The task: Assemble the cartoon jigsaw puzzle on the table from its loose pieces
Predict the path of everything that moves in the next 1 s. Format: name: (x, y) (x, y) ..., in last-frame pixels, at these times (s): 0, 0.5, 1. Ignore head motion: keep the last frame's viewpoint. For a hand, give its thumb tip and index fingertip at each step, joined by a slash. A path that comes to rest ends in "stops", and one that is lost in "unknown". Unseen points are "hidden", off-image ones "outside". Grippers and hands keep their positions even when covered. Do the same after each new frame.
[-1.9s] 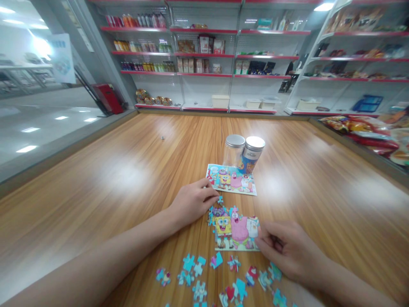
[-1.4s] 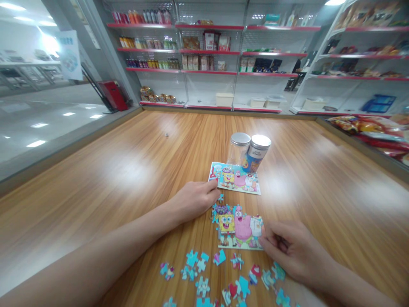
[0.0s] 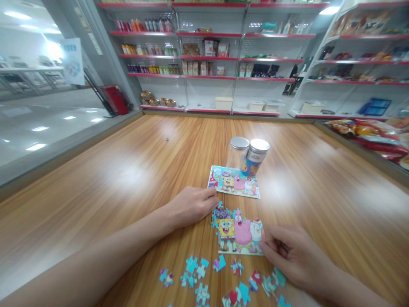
left hand: (216, 203)/(212, 203) (217, 204)/(213, 204) (216, 218)/(221, 215)

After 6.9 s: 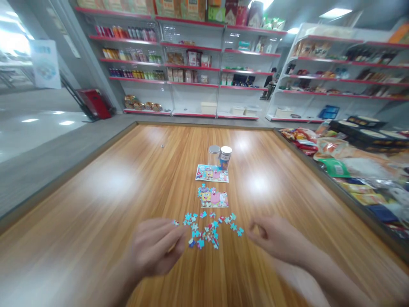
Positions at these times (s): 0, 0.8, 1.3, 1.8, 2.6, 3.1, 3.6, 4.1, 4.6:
left hand: (188, 229)/(192, 230) (193, 213)/(200, 209) (198, 224)/(204, 208) (202, 230)/(207, 214) (190, 242)/(203, 214) (181, 222)/(189, 213) (190, 228)/(197, 221) (192, 229)/(197, 220) (191, 234)/(195, 219)
right hand: (255, 235)/(257, 236) (235, 207)/(230, 205) (233, 214)/(227, 205) (231, 217)/(225, 214) (231, 218)/(229, 222) stops

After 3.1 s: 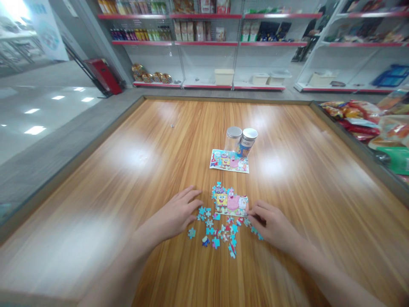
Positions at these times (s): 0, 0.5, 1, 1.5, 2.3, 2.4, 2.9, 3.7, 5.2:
light blue patterned puzzle piece: hidden hidden hidden hidden hidden hidden (209, 209) (210, 195) (210, 192)
left hand: (194, 215)/(203, 206) (204, 224)/(211, 217) (207, 224)/(211, 216) (206, 229)/(209, 215) (206, 224)/(208, 221) (206, 223)/(208, 219) (210, 205)/(210, 207) (202, 200)/(210, 201) (201, 203)/(214, 199)

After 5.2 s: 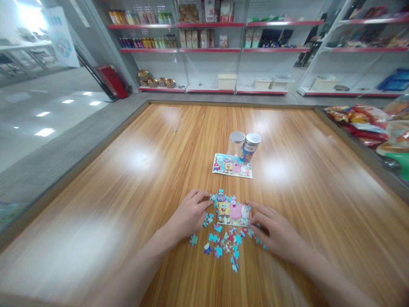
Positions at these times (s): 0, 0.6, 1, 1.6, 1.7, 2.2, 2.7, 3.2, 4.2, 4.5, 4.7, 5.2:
red and blue puzzle piece: hidden hidden hidden hidden hidden hidden hidden hidden (215, 219) (214, 220) (213, 220) (190, 222)
left hand: (203, 208)/(216, 204) (202, 208)/(216, 204) (203, 208)/(216, 205) (204, 209)/(217, 206) (204, 209)/(217, 206) (201, 206)/(214, 204) (205, 211)/(205, 207) (210, 221)/(211, 215) (217, 223)/(216, 217) (217, 226)/(215, 218) (216, 225)/(214, 217) (215, 192)/(214, 192)
right hand: (256, 226)/(254, 228) (256, 226)/(254, 228) (255, 226)/(254, 228) (255, 226)/(254, 229) (255, 226)/(254, 229) (255, 226)/(254, 229) (255, 226)/(254, 228) (255, 226)/(254, 228) (255, 225)/(253, 228) (255, 226)/(254, 228) (255, 225)/(253, 228) (251, 213)/(251, 218)

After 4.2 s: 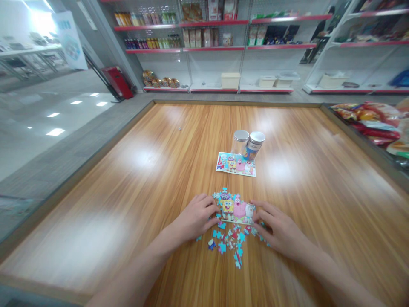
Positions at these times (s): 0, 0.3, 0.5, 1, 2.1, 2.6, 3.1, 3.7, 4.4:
small turquoise puzzle piece: (224, 190) (224, 190) (224, 190) (224, 190) (224, 190) (224, 190) (224, 190) (224, 190) (225, 182)
partly assembled cartoon puzzle: (237, 210) (237, 210) (237, 210) (237, 210) (237, 210) (237, 210) (237, 210) (237, 210) (236, 199)
red and blue puzzle piece: (219, 216) (217, 217) (217, 217) (194, 218) stops
left hand: (220, 220)/(220, 214) (221, 223)/(219, 215) (219, 222)/(218, 214) (218, 190)/(218, 190) (218, 189)/(222, 189) stops
right hand: (259, 223)/(257, 226) (259, 224)/(257, 226) (259, 223)/(257, 226) (255, 211)/(255, 216) (240, 186)/(241, 190) (239, 185)/(241, 189) (239, 185)/(240, 189) (236, 194)/(236, 189) (235, 196)/(235, 183)

